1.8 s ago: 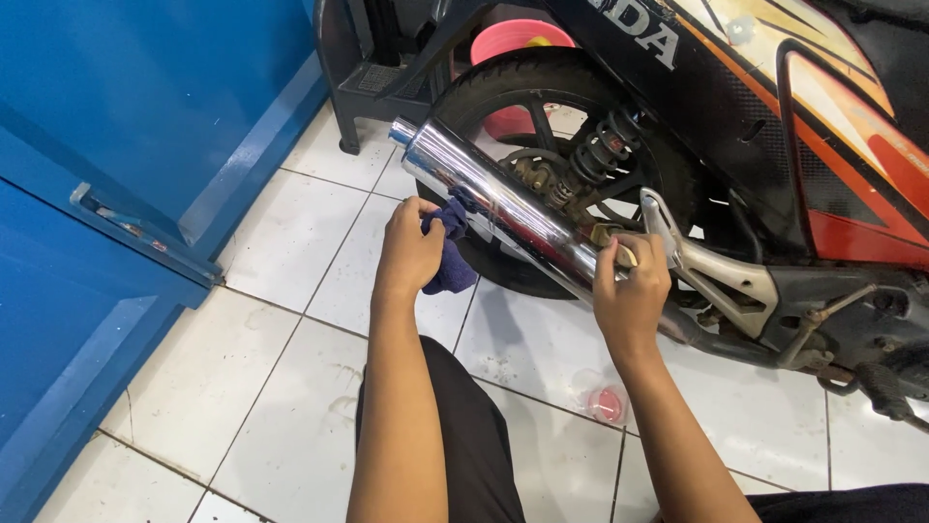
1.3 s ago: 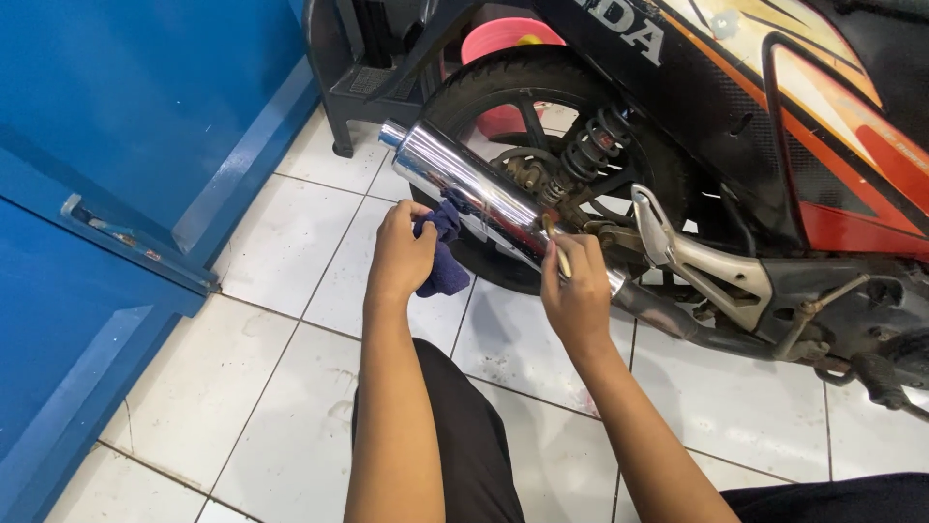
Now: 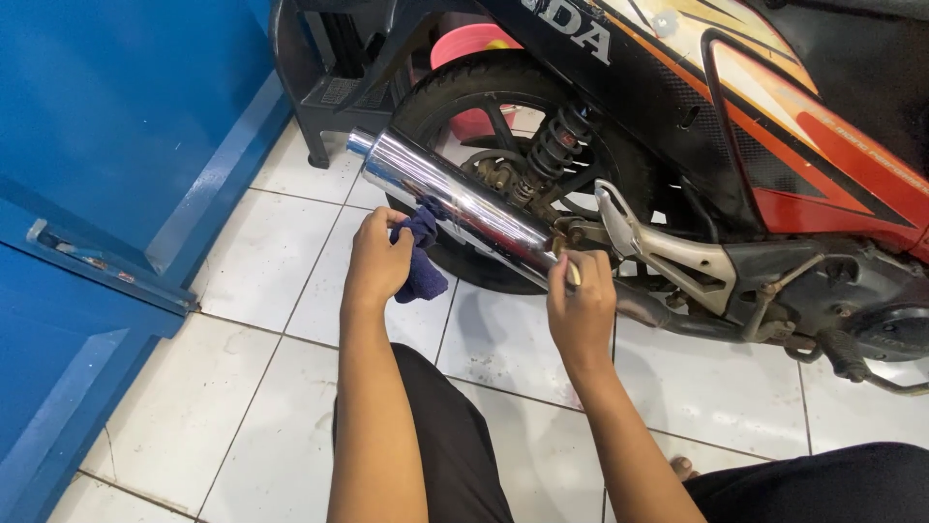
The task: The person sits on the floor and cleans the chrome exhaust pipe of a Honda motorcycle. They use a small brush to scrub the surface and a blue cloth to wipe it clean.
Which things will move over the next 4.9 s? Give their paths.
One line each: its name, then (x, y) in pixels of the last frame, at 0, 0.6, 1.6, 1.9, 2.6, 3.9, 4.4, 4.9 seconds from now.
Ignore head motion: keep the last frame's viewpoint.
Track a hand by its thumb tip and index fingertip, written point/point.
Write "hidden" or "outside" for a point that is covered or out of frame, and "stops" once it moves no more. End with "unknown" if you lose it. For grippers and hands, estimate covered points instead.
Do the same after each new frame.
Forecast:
small wooden-handled brush: (565, 260) (559, 254) (604, 267) (607, 269) (572, 263) (642, 274) (618, 272) (615, 266)
right hand: (566, 261)/(561, 260) (572, 254)/(563, 258) (618, 260)/(611, 271) (618, 261)/(612, 271) (582, 260)/(574, 263) (655, 266)/(647, 277) (624, 265)/(616, 272) (642, 274)/(642, 274)

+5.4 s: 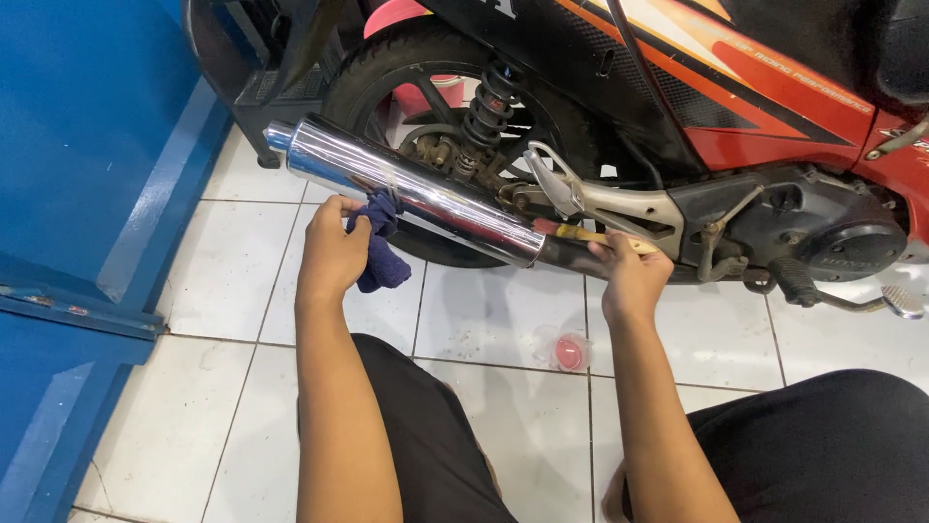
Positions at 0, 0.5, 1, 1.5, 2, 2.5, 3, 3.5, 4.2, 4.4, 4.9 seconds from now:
small wooden-handled brush: (588, 235) (597, 233) (583, 225) (592, 232) (571, 241) (514, 245) (532, 247) (557, 250) (505, 234) (497, 236) (535, 254)
right hand: (608, 235)/(605, 232) (612, 230)/(610, 224) (603, 229)/(602, 227) (604, 231)/(601, 228) (581, 237)/(572, 239) (520, 242)/(513, 249) (547, 238)/(543, 241) (567, 240)/(564, 242) (513, 232)/(508, 230) (506, 232)/(502, 230) (542, 248)/(538, 248)

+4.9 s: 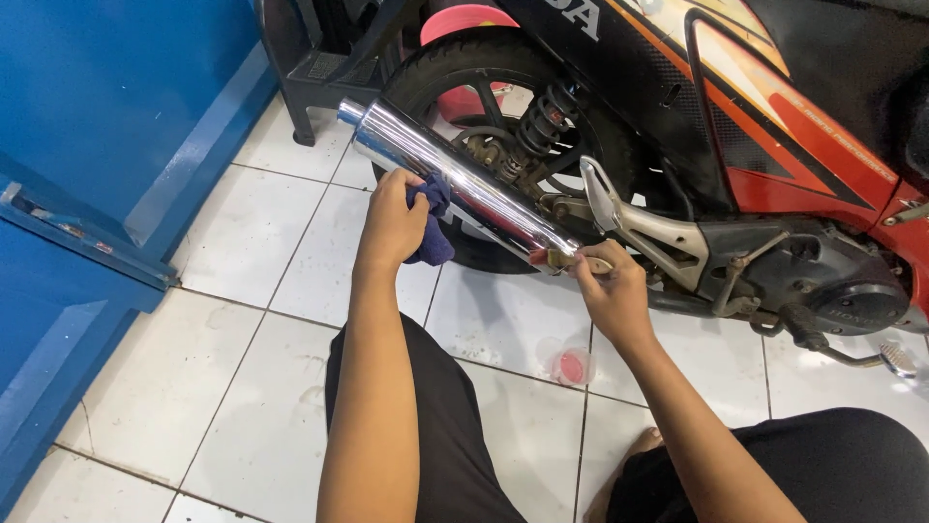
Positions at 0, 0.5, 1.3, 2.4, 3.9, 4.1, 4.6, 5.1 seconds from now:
small wooden-handled brush: (569, 261) (590, 273) (530, 253) (568, 275) (559, 266) (573, 273) (571, 280) (536, 262)
right hand: (576, 257)/(572, 256) (593, 271)/(587, 268) (528, 252)/(523, 247) (573, 273)/(564, 268) (566, 265)/(558, 260) (577, 272)/(570, 267) (569, 276)/(564, 272) (542, 261)/(534, 252)

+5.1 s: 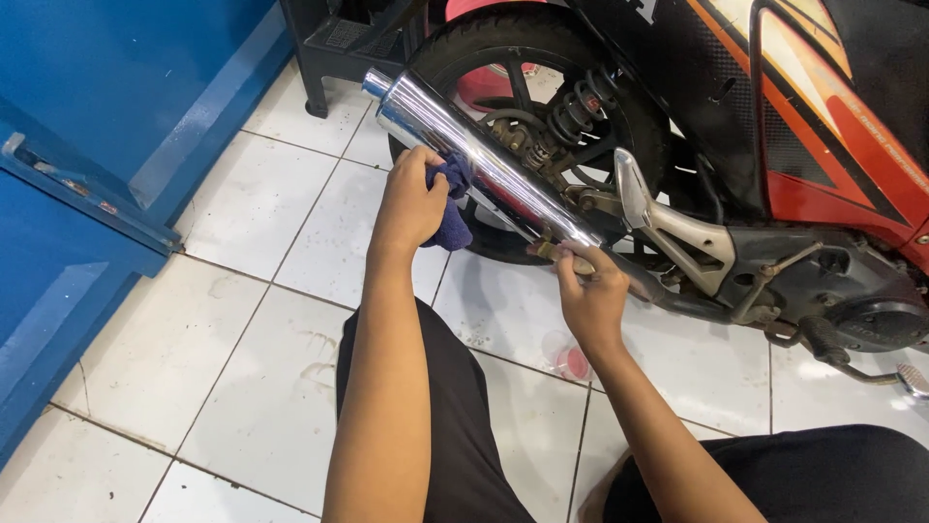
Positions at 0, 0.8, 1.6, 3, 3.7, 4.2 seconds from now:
small wooden-handled brush: (560, 256) (597, 272) (584, 280) (574, 278) (594, 269) (562, 277)
right hand: (567, 256)/(559, 246) (603, 271)/(595, 264) (585, 281)/(579, 272) (581, 302)/(567, 294) (595, 299)/(578, 287) (569, 306)/(558, 297)

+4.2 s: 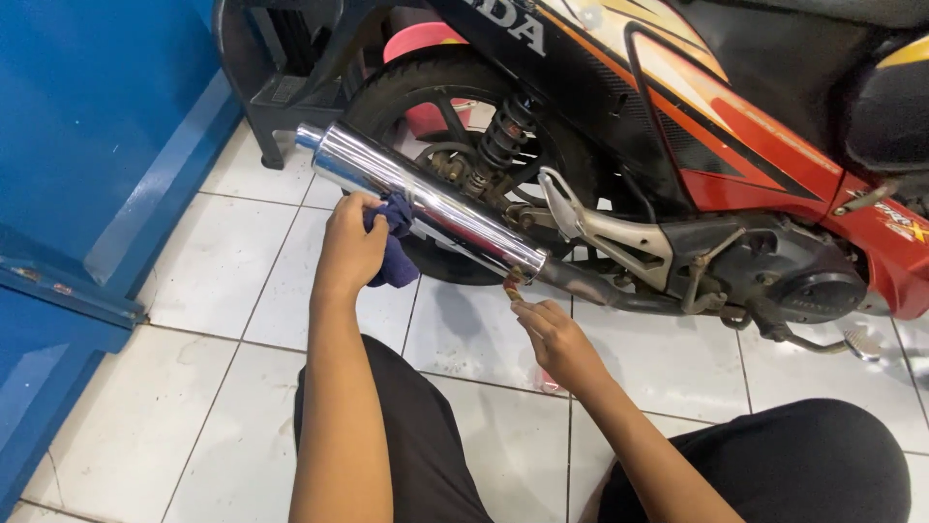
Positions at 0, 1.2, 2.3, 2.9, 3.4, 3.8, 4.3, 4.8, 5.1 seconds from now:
small wooden-handled brush: (514, 293) (543, 282) (524, 287) (526, 286) (516, 295) (503, 297) (516, 277) (512, 284) (502, 292)
right hand: (524, 320)/(513, 313) (543, 309)/(533, 301) (529, 313)/(517, 303) (531, 317)/(518, 306) (524, 325)/(509, 316) (514, 328)/(500, 320) (522, 304)/(509, 294) (521, 317)/(504, 308) (512, 322)/(494, 315)

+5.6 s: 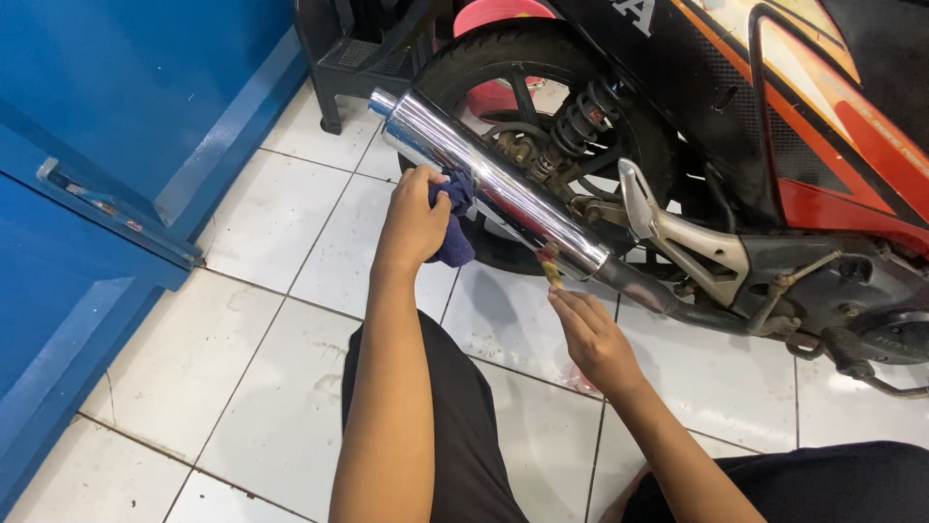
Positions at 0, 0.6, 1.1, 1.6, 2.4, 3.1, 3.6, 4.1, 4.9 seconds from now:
small wooden-handled brush: (553, 275) (564, 266) (542, 276) (542, 262) (545, 256) (526, 263) (540, 241) (526, 252) (518, 244)
right hand: (562, 309)/(547, 297) (568, 301)/(554, 288) (551, 310)/(534, 300) (549, 289)/(538, 282) (550, 290)/(535, 283) (535, 294)/(519, 283) (543, 263)/(529, 254) (531, 290)/(515, 278) (526, 273)/(512, 266)

